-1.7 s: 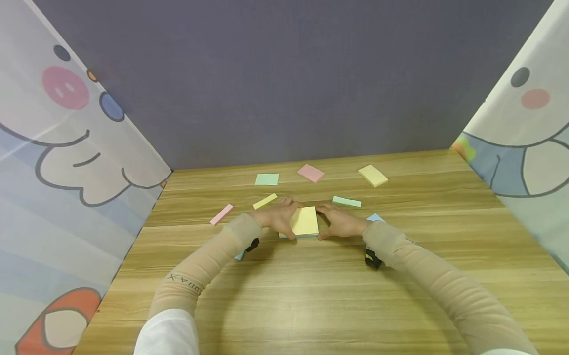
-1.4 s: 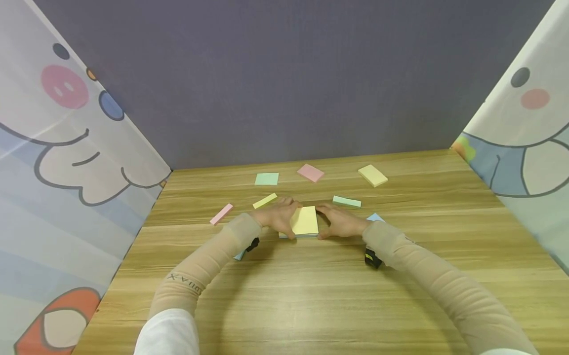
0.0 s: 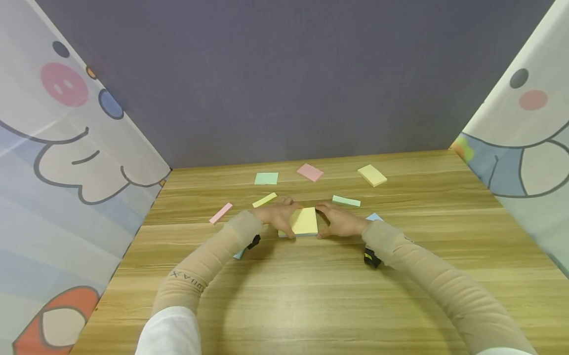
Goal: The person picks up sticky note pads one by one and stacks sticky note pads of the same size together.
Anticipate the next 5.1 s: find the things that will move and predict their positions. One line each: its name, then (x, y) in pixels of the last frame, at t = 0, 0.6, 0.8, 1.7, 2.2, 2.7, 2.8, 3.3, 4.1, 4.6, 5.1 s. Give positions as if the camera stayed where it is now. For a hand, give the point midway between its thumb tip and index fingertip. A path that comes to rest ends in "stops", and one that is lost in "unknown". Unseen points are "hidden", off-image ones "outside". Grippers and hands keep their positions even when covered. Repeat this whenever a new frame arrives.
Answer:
left hand: (299, 225) (290, 226) (290, 226) (289, 225) (284, 225) stops

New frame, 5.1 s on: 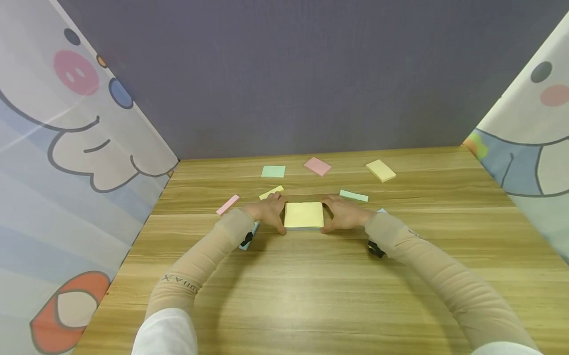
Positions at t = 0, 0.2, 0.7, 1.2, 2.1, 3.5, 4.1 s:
left hand: (286, 220) (289, 219) (289, 219) (289, 218) (291, 215) (293, 216) (327, 241)
right hand: (321, 217) (320, 217) (320, 216) (320, 216) (320, 214) (346, 207) (383, 217)

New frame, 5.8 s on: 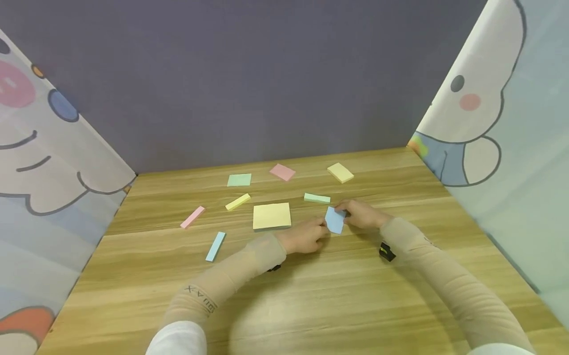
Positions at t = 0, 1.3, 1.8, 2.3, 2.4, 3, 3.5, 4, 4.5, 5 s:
small blue rectangular sticky note pad: (335, 220) (330, 220) (329, 221) (324, 219) (323, 218) stops
left hand: (327, 243) (328, 233) (326, 233) (321, 231) (320, 230) (318, 229) (317, 229) (318, 229) (308, 230) (291, 223)
right hand: (341, 218) (338, 216) (336, 216) (330, 215) (329, 214) (328, 213) (327, 212) (329, 209) (330, 215) (328, 218)

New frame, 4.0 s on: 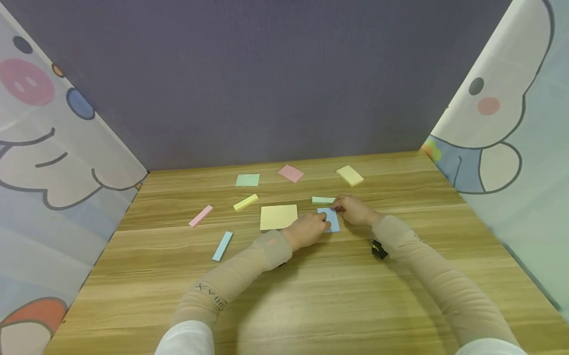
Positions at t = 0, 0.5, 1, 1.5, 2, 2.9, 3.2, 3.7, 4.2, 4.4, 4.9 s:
left hand: (325, 232) (315, 233) (298, 226) (291, 226) (274, 208) (245, 186) (243, 181) (241, 178) (242, 180) (244, 181) (246, 182)

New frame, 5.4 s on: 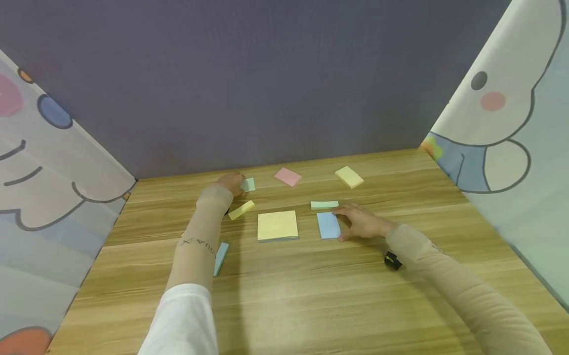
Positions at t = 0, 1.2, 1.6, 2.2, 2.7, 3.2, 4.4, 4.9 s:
small green rectangular sticky note pad: (244, 185) (243, 186) (241, 186) (242, 184) (244, 185) (248, 185) (270, 189) (286, 193)
left hand: (240, 189) (239, 190) (238, 189) (236, 192) (237, 192) (243, 192) (267, 192) (283, 196)

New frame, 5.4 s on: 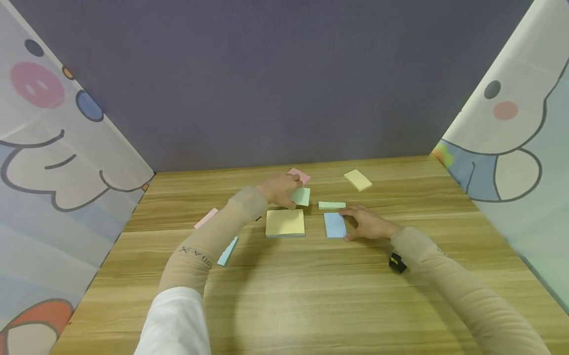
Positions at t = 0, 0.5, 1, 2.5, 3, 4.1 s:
small green rectangular sticky note pad: (300, 196) (310, 206) (320, 217) (333, 231) stops
left hand: (297, 200) (308, 208) (317, 218) (333, 234) (334, 234) (334, 229)

